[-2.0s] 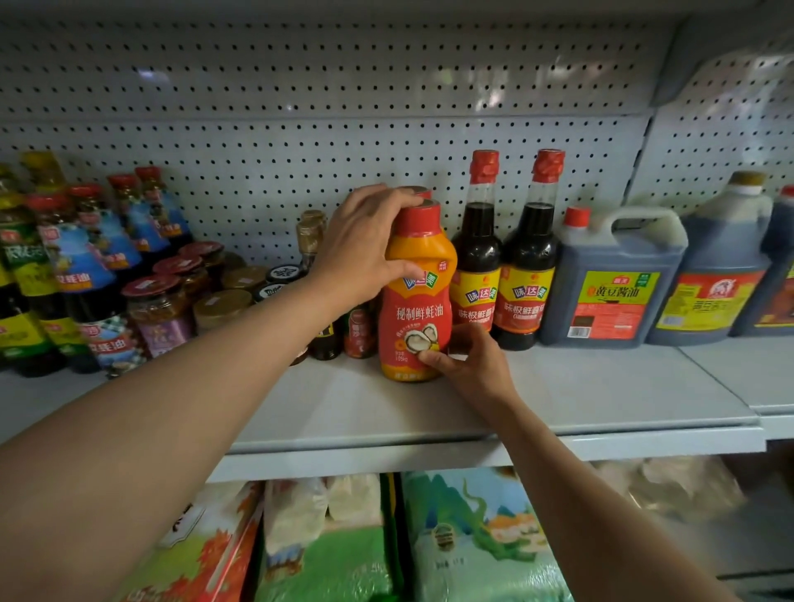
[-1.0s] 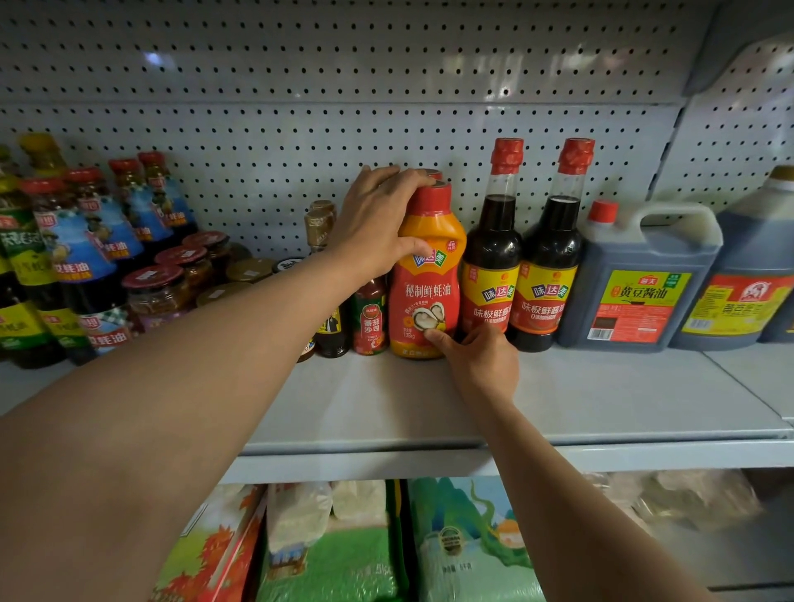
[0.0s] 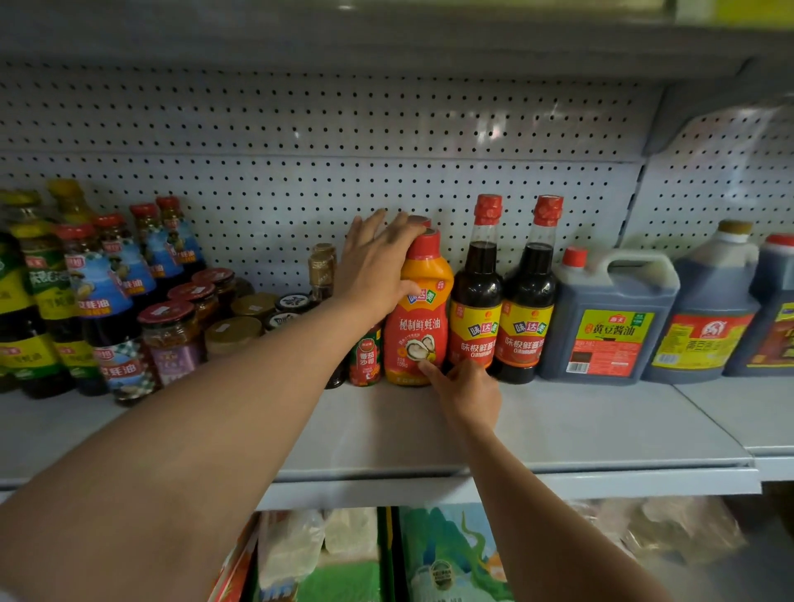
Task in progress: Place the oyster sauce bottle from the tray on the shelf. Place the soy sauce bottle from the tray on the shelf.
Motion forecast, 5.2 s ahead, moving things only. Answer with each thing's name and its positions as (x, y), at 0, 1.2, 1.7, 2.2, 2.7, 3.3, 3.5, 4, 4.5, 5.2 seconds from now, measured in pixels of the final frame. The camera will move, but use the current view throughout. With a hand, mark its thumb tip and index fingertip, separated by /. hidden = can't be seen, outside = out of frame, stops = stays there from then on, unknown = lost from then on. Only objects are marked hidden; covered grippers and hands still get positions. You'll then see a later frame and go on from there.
left hand: (423, 290)/(419, 221) outside outside outside outside outside outside outside outside outside
right hand: (422, 360)/(449, 379) outside outside outside outside outside outside outside outside outside

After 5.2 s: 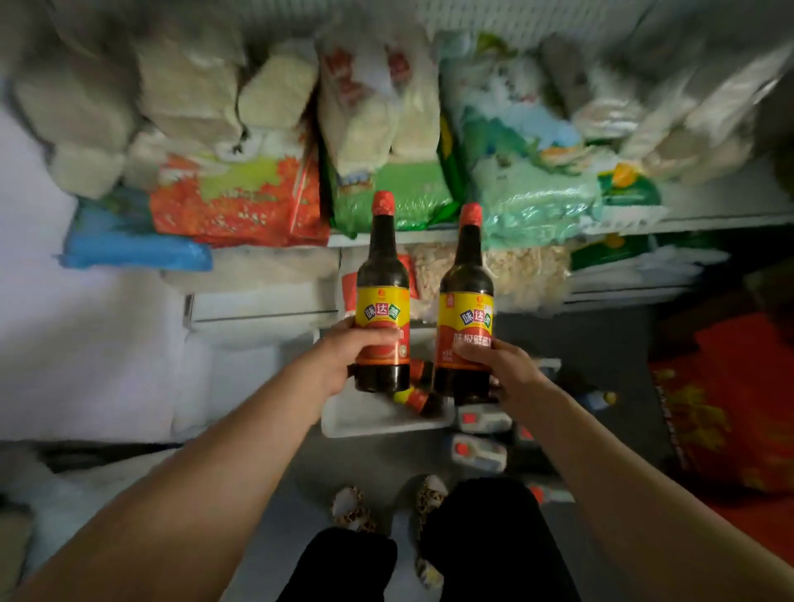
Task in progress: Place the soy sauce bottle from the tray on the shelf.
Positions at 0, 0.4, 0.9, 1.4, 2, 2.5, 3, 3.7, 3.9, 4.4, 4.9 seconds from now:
red-capped soy sauce bottle: (382, 304) (540, 42) outside outside outside outside stops
red-capped soy sauce bottle: (465, 314) (677, 89) outside outside outside outside stops
red-capped soy sauce bottle: (416, 398) (416, 398) (416, 398) (416, 398) (416, 398) (416, 398) (416, 398) (416, 398) (416, 398) (399, 386) (401, 390)
red-capped soy sauce bottle: (422, 371) (422, 371) (422, 371) (422, 371) (422, 371) (422, 371) (422, 371) (422, 371) (422, 371) (399, 363) (397, 358)
left hand: (401, 344)/(392, 326) (531, 145)/(500, 116) outside outside outside outside (427, 152)/(408, 93) (372, 334)/(350, 312) (380, 361)/(359, 345) (404, 387)/(389, 391) (413, 383)/(398, 393)
right hand: (453, 353)/(456, 346) (613, 187)/(597, 172) outside outside outside outside (500, 167)/(519, 109) (415, 339)/(419, 315) (415, 360)/(422, 341) (407, 368)/(408, 364) (405, 366)/(409, 349)

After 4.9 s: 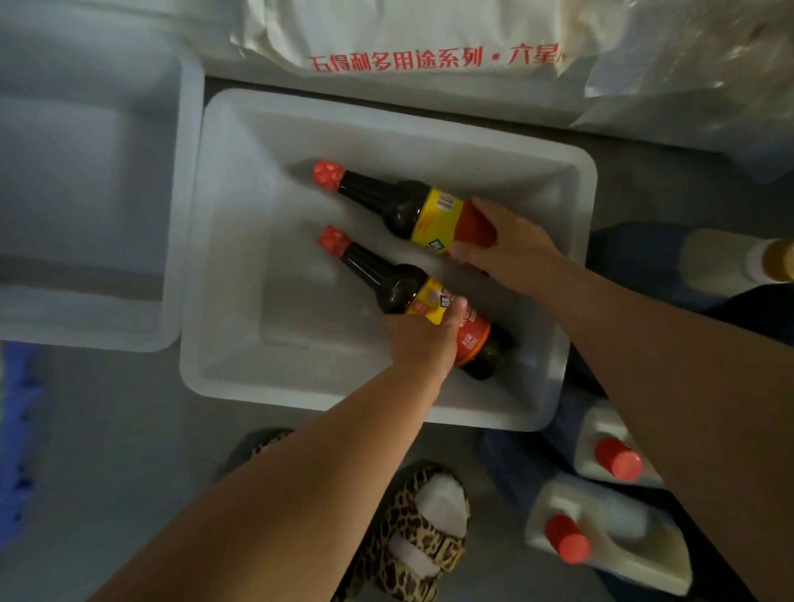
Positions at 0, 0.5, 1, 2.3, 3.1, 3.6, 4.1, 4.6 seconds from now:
red-capped soy sauce bottle: (424, 304) (414, 310) (309, 348) hidden hidden hidden hidden hidden
red-capped soy sauce bottle: (432, 217) (422, 247) (409, 349) hidden hidden hidden hidden hidden
left hand: (463, 297)/(415, 305) (445, 304)/(412, 309) (334, 323)/(314, 344) unknown
right hand: (452, 245)/(473, 201) (435, 281)/(460, 239) (407, 357)/(441, 368) unknown

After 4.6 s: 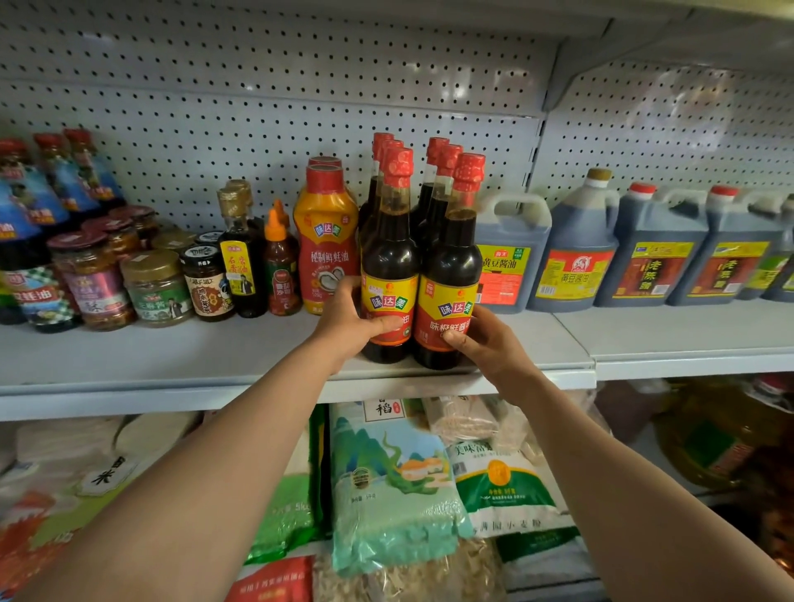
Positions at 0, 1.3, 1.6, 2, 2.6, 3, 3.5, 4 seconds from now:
red-capped soy sauce bottle: (390, 269) (390, 261) (389, 255) (387, 251) (386, 251) (385, 246) stops
red-capped soy sauce bottle: (450, 276) (444, 264) (441, 260) (437, 252) (436, 251) (436, 246) stops
left hand: (400, 321)/(370, 280) (408, 239)/(383, 194) (406, 235)/(383, 192) (403, 231)/(382, 190) (399, 284)/(365, 239) (397, 311)/(367, 287) (387, 311)/(362, 301) (387, 305)/(363, 297)
right hand: (444, 333)/(447, 308) (438, 318)/(442, 299) (435, 310)/(440, 293) (429, 300)/(450, 287) (427, 300)/(449, 286) (424, 303)/(444, 291) (426, 304)/(451, 289) (427, 302)/(451, 291)

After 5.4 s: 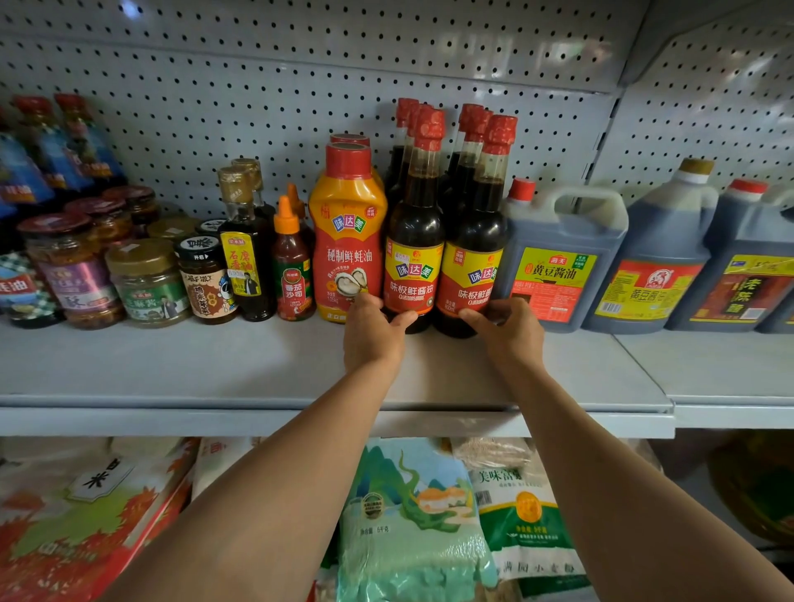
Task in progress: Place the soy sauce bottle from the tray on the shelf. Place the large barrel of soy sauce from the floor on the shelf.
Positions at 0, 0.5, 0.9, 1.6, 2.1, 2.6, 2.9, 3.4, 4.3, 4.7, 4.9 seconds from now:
left hand: (414, 309)/(385, 307) (414, 305)/(384, 306) (413, 307)/(384, 308) (415, 309)/(388, 312) (406, 432)/(384, 406) outside outside outside outside outside outside
right hand: (463, 305)/(483, 307) (462, 301)/(479, 311) (463, 302)/(483, 313) (549, 302)/(562, 307) (517, 444)/(527, 394) outside outside outside outside outside outside

